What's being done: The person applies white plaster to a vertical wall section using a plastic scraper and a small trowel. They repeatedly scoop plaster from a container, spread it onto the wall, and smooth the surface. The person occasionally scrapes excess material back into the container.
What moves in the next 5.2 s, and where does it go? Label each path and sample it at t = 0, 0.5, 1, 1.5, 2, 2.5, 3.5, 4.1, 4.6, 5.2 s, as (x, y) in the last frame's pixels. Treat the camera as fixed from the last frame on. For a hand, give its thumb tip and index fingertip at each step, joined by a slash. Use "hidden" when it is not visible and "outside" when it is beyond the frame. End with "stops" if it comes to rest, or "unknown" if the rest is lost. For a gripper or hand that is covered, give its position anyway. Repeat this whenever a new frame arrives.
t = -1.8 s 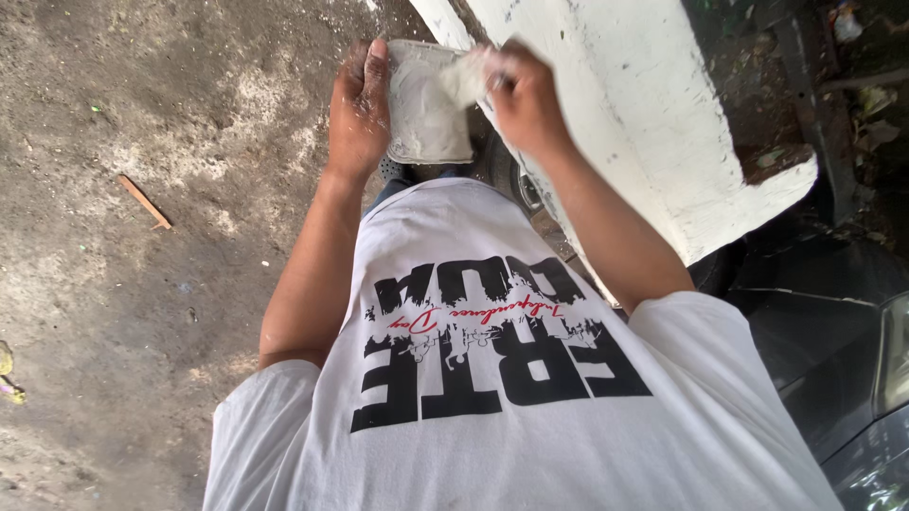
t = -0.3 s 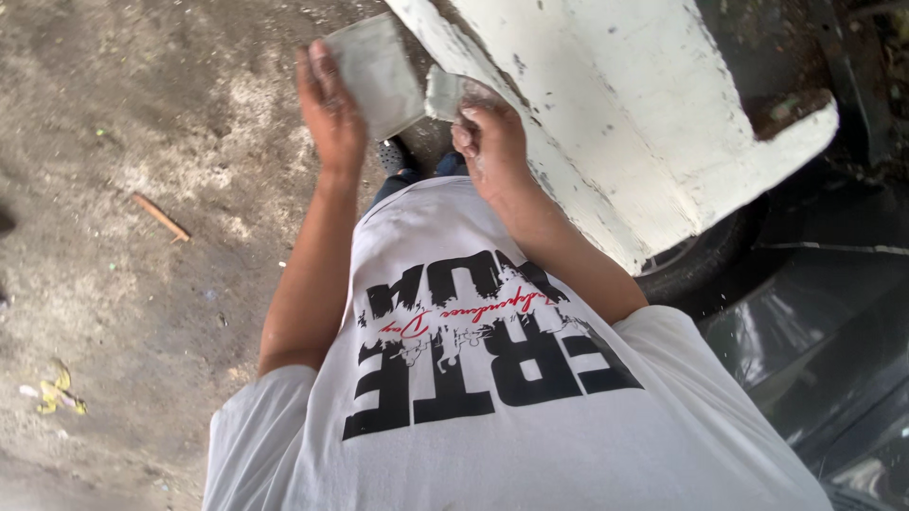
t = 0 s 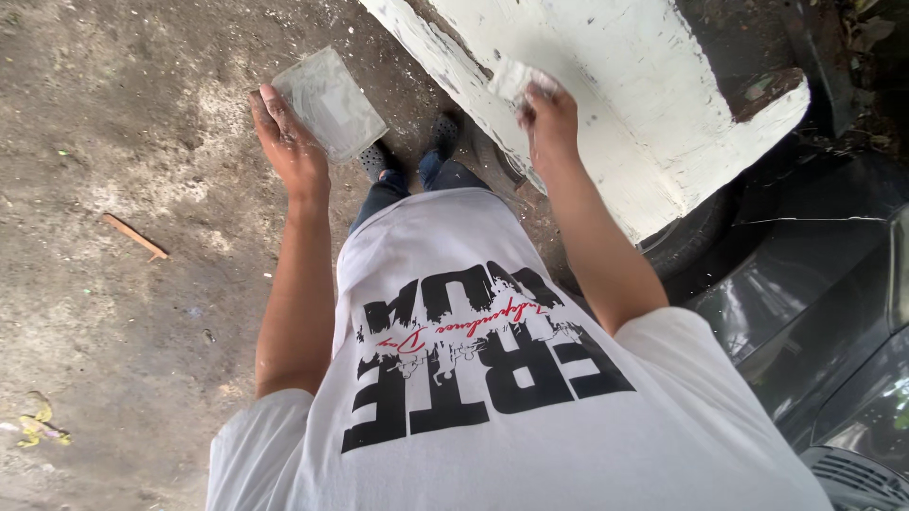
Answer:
square plastic plaster tray: (330, 105) (306, 123) (307, 130) (328, 118) (322, 130) (346, 123) (317, 147) (370, 174) (368, 184) (411, 186)
flat plastic scraper: (517, 81) hidden hidden hidden hidden hidden hidden (499, 217) (449, 204) (434, 215)
left hand: (271, 98)/(258, 84) (247, 126)/(250, 118) (251, 136)/(245, 129) (263, 131)/(259, 115) (256, 138)/(277, 121) (277, 127)/(303, 118) (251, 173)/(268, 150) (322, 199)/(334, 189) (306, 182)/(322, 173) (380, 124)/(402, 129)
right hand: (528, 89)/(524, 75) (478, 25)/(449, 11) outside outside outside (484, 8)/outside (429, 118)/(396, 113) (486, 218)/(491, 207) (456, 220)/(462, 208) (455, 240)/(441, 230)

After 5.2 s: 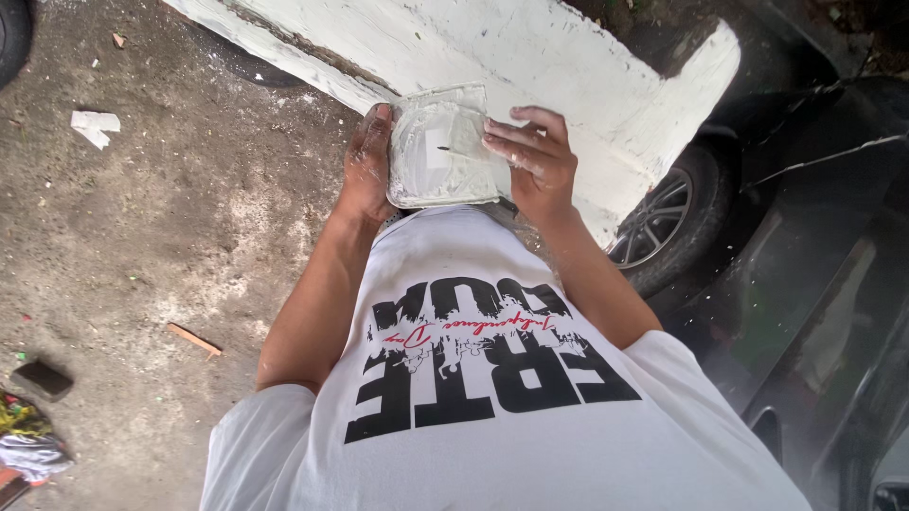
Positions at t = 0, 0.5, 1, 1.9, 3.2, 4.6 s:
square plastic plaster tray: (442, 148) (436, 132) (410, 130) (386, 140) (349, 79) (349, 71)
flat plastic scraper: (472, 135) (503, 139) (497, 125) (456, 127) outside outside
left hand: (384, 114)/(403, 111) (381, 109)/(402, 104) (340, 117)/(363, 127) (341, 160)/(348, 150) (307, 91)/(317, 98) (308, 80)/(325, 96)
right hand: (505, 145)/(485, 139) (534, 148)/(520, 135) (515, 119)/(516, 126) (474, 127)/(473, 125) (448, 5)/outside outside

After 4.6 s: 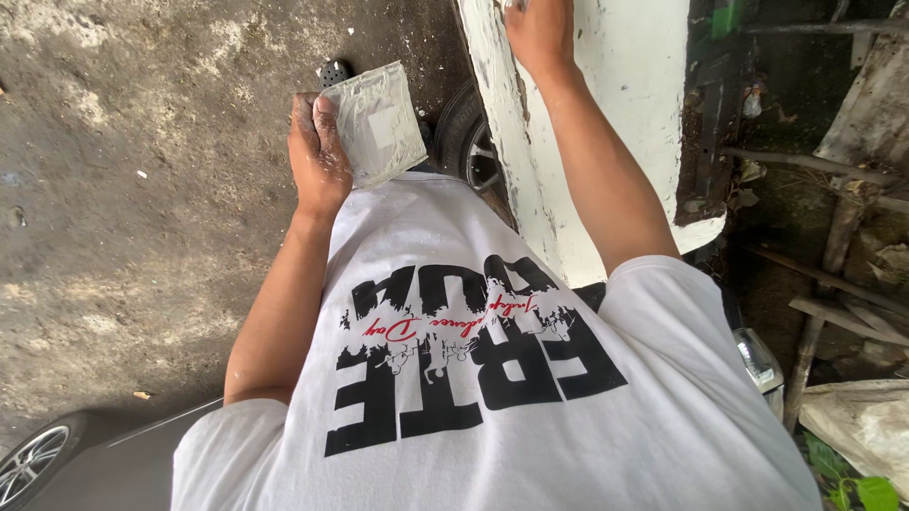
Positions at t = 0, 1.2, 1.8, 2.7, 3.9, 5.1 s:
square plastic plaster tray: (374, 125) (404, 127) (444, 93) (431, 79) (425, 89) (343, 24)
flat plastic scraper: (511, 4) (570, 63) (549, 75) (540, 45) (555, 59) (449, 6)
left hand: (323, 101)/(331, 117) (358, 96)/(364, 108) (397, 80)/(403, 88) (381, 61)/(392, 66) (375, 49)/(391, 59) outside
right hand: (515, 2)/outside (568, 75)/(568, 54) (551, 79)/(552, 57) (538, 56)/(536, 30) (557, 56)/(562, 41) (475, 22)/(483, 2)

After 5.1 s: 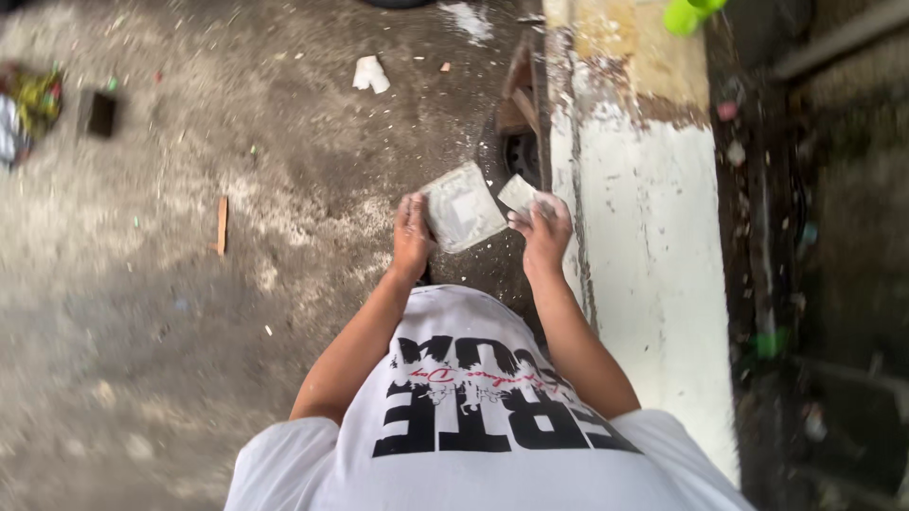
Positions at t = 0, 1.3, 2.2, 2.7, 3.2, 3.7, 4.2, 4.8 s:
square plastic plaster tray: (462, 207) outside (614, 2) stops
flat plastic scraper: (521, 196) (614, 15) (633, 19) (644, 22) (644, 22) outside outside outside
narrow dark-handled putty knife: hidden outside (617, 1) (617, 44) (614, 26) (621, 11) stops
left hand: (417, 198)/(426, 193) outside outside outside outside outside outside outside
right hand: (534, 205)/(537, 197) (611, 40)/(620, 41) (619, 15)/(621, 22) (607, 80)/(603, 79) (609, 62)/(594, 65) outside outside outside

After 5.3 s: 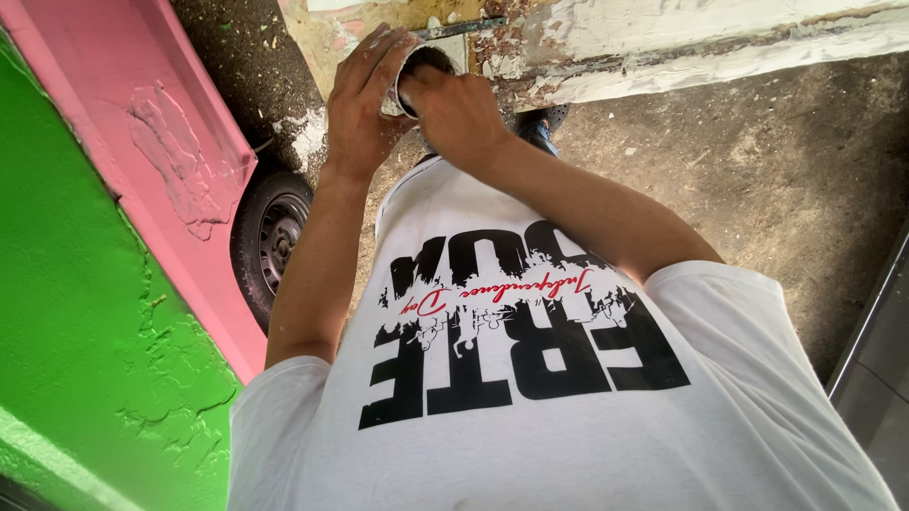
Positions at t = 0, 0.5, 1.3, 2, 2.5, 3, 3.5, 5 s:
square plastic plaster tray: (449, 48) (449, 48) (449, 48) (449, 48) (449, 48) (462, 60) (469, 99) (403, 82)
flat plastic scraper: hidden hidden (436, 88) (525, 56) (524, 34) (525, 11) (506, 36) outside
small round can of plaster: (419, 81) (416, 84) (422, 75) (410, 49) (387, 60) stops
left hand: (428, 114)/(411, 37) (419, 115)/(417, 47) (412, 89)/(422, 40) (452, 65)/(387, 25) (458, 95)/(453, 113) (445, 98)/(439, 110) (420, 102)/(443, 58) (372, 104)/(362, 72)
right hand: (422, 97)/(414, 89) (424, 98)/(421, 99) (439, 90)/(430, 85) (558, 43)/(532, 36) (562, 27)/(538, 26) (570, 2)/outside (540, 63)/(504, 65) (567, 16)/outside

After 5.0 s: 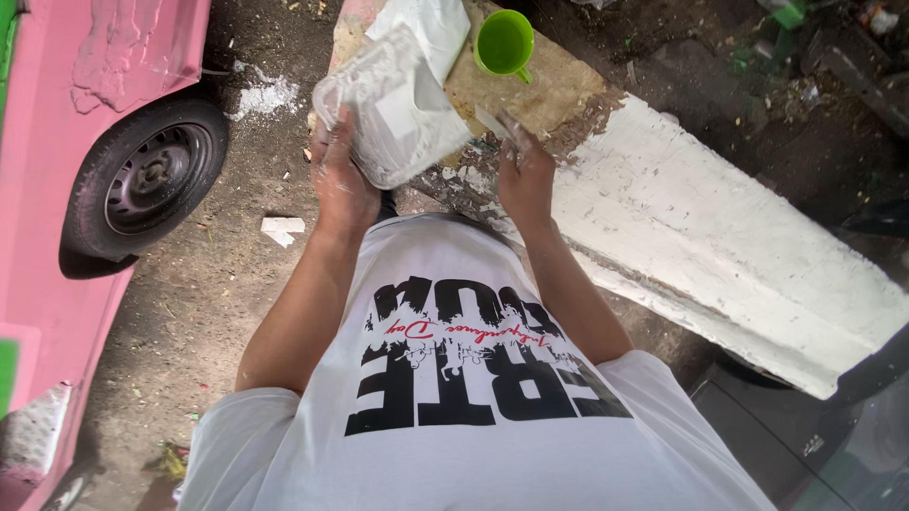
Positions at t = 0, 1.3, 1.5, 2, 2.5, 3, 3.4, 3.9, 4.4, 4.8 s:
square plastic plaster tray: (392, 108) (403, 122) (399, 114) (403, 104) (445, 94) (434, 85) (467, 101) (543, 112) (611, 158) (725, 176)
flat plastic scraper: (493, 124) (542, 38) (506, 36) (544, 54) (465, 141) (429, 138) (456, 136) (513, 154) (680, 222) (586, 175)
left hand: (346, 112)/(349, 86) (369, 111)/(386, 98) (358, 105)/(380, 90) (360, 100)/(386, 92) (396, 122)/(420, 117) (382, 128)/(410, 113) (396, 142)/(423, 133) (433, 132)/(445, 121) (454, 141)/(460, 130) (498, 178)/(508, 138)
right hand: (508, 148)/(505, 112) (552, 28)/(545, 25) (516, 38)/(511, 22) (568, 62)/(564, 59) (462, 160)/(467, 158) (432, 170)/(432, 166) (453, 170)/(453, 162) (516, 184)/(522, 184) (682, 228)/(679, 238) (582, 181)/(591, 176)

